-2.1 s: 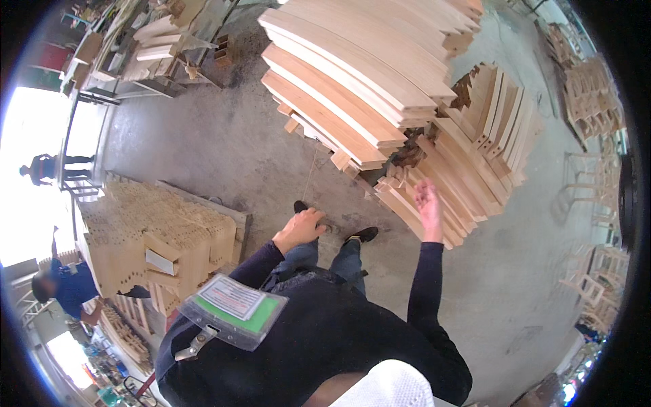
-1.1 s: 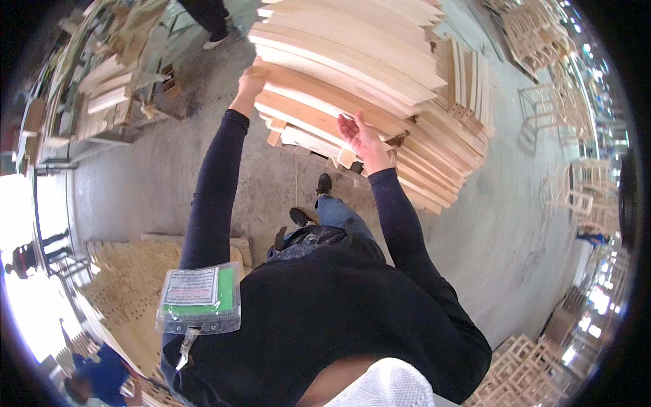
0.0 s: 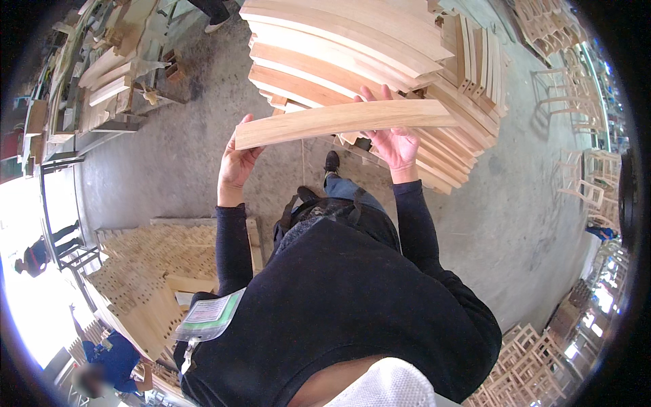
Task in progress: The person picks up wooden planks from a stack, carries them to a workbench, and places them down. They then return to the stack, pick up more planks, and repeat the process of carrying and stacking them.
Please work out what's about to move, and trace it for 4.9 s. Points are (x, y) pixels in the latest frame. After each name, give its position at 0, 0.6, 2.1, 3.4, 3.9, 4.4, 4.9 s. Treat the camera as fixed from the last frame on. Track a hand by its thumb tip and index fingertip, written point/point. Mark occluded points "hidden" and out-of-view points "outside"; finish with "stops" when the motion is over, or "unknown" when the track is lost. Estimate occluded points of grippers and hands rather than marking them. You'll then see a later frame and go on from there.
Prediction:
curved light wooden plank: (346, 117) (385, 163) (432, 160) hidden hidden hidden hidden
curved light wooden plank: hidden hidden hidden (315, 107) (326, 124) (359, 82) (312, 49)
curved light wooden plank: hidden hidden hidden (314, 114) (322, 143) (359, 129) (356, 90)
left hand: (249, 142)/(247, 117) (317, 151)/(320, 148) (275, 158)/(267, 151) (257, 90)/(262, 94) (242, 121)/(255, 106) (303, 107)/(323, 81) (284, 73)/(305, 58)
right hand: (397, 131)/(386, 91) (422, 168)/(416, 151) (444, 152)/(440, 150) (353, 124)/(340, 125) (353, 137)/(348, 135) (374, 122)/(378, 102) (428, 76)/(402, 57)

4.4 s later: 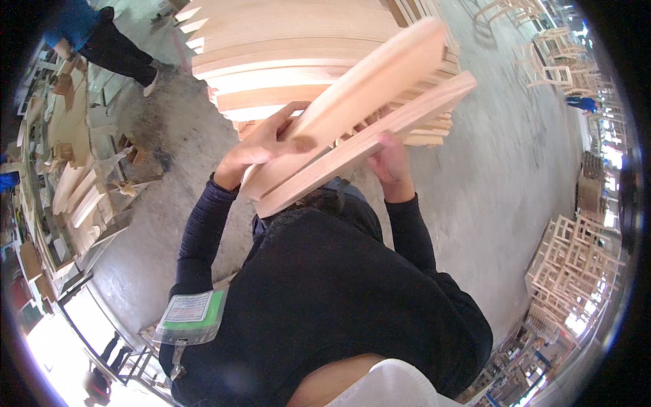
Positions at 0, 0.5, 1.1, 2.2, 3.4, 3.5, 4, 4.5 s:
curved light wooden plank: (348, 100) (290, 86) (277, 81) (214, 122) (214, 126) (231, 106) (283, 30) (261, 39)
curved light wooden plank: (366, 142) (347, 107) (348, 81) (310, 52) (433, 94) (435, 121) (409, 153) (410, 102)
left hand: (313, 148)/(309, 110) (280, 124)/(283, 96) (269, 120)/(268, 96) (221, 157)/(224, 139) (235, 168)/(240, 151) (238, 144)/(247, 130) (280, 53)/(285, 56) (257, 55)/(266, 62)
right hand: (380, 133)/(368, 108) (408, 68)/(376, 58) (399, 39)/(368, 39) (333, 2)/(325, 11) (460, 81)/(482, 75) (478, 114)/(466, 105) (419, 149)/(415, 150) (411, 106)/(411, 106)

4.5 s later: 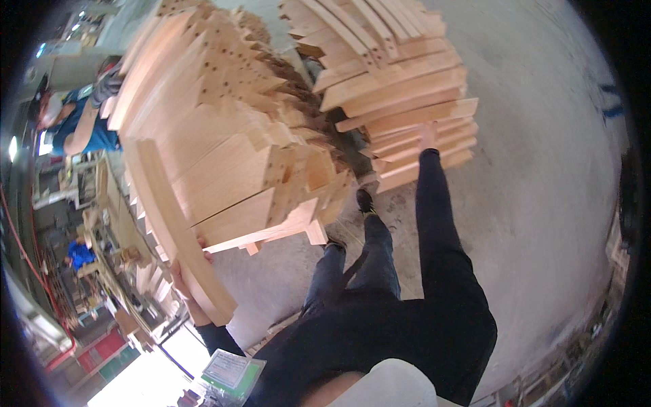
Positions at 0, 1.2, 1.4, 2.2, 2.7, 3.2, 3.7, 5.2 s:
curved light wooden plank: (173, 232) (150, 319) (147, 317) (145, 308) (165, 336) (189, 322) (177, 317) (184, 350)
curved light wooden plank: hidden (169, 297) (165, 305) (152, 299) (177, 327) (206, 313) (188, 308) (192, 345)
left hand: (173, 262)/(191, 240) (173, 287)/(189, 270) (170, 287)/(185, 269) (234, 298)/(190, 282) (239, 327)/(225, 298) (240, 324)/(221, 307) (223, 330)/(204, 309) (218, 332)/(202, 327)
right hand: (422, 123)/(424, 119) (178, 240)/(173, 223) (174, 250)/(169, 234) (187, 250)/(187, 238) (200, 301)/(194, 272) (247, 310)/(233, 278) (407, 131)/(410, 128) (205, 316)/(207, 310)

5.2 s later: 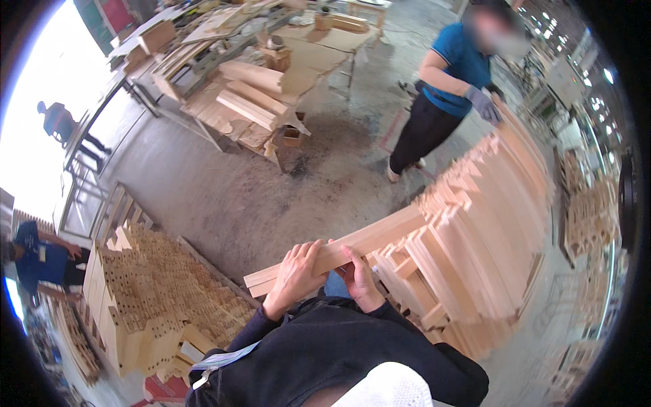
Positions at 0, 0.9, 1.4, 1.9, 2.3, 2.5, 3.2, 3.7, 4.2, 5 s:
curved light wooden plank: (338, 250) (254, 98) (254, 89) (254, 92) (245, 91) (250, 86) (250, 86) (250, 86) (250, 86) hidden
curved light wooden plank: (342, 259) (258, 96) (251, 91) (249, 93) (242, 92) (247, 93) (247, 93) (247, 93) (247, 93) hidden
left hand: (325, 271)/(321, 242) (262, 116)/(264, 122) (261, 102)/(261, 109) (252, 104)/(258, 109) (242, 96)/(247, 103) (246, 92)/(245, 104) (337, 220)/(340, 218) (364, 252)/(360, 246) (349, 263)/(345, 261) (427, 352)/(428, 347)
right hand: (348, 249)/(342, 243) (282, 134)/(288, 135) (284, 117)/(292, 119) (277, 115)/(282, 125) (271, 120)/(273, 123) (296, 130)/(295, 133) (333, 293)/(333, 291) (337, 350)/(334, 346) (392, 377)/(389, 374) outside

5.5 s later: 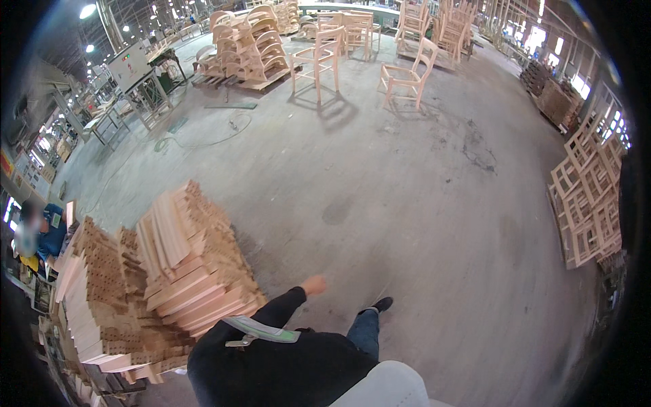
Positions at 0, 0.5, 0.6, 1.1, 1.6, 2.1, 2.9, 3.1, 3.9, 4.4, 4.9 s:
left hand: (326, 284)/(325, 284) (357, 257)/(352, 259) (369, 247)/(365, 249) (430, 156)/(427, 158) (439, 152)/(436, 155) (455, 122)/(452, 123) (467, 109)/(465, 111) (467, 104)/(465, 106) (478, 88)/(477, 89) (481, 81)/(479, 81) (491, 70)/(490, 71)
right hand: (390, 363)/(384, 366) (466, 258)/(461, 262) (469, 240)/(465, 243) (472, 235)/(469, 237) (497, 172)/(496, 173) (502, 138)/(500, 139) (507, 116)/(507, 118) (505, 113)/(505, 115) (506, 96)/(506, 96) (507, 86)/(507, 86) (512, 89)/(512, 90)

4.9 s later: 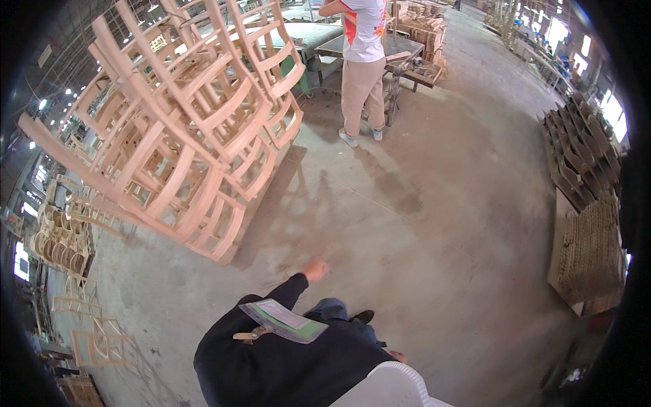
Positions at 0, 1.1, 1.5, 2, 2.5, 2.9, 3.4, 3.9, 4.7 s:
left hand: (327, 268)/(324, 269) (455, 153)/(455, 153) (449, 161)/(446, 162) (488, 88)/(487, 87) (480, 113)/(478, 114) (486, 108)/(484, 110) (488, 111)/(486, 113) (482, 87)/(478, 87) (465, 56)/(463, 57)
right hand: (393, 351)/(392, 351) (505, 204)/(504, 207) (516, 161)/(515, 163) (509, 116)/(508, 119) (487, 89)/(487, 92) (490, 91)/(491, 94) (500, 89)/(501, 92) (504, 81)/(504, 82) (491, 64)/(492, 65)

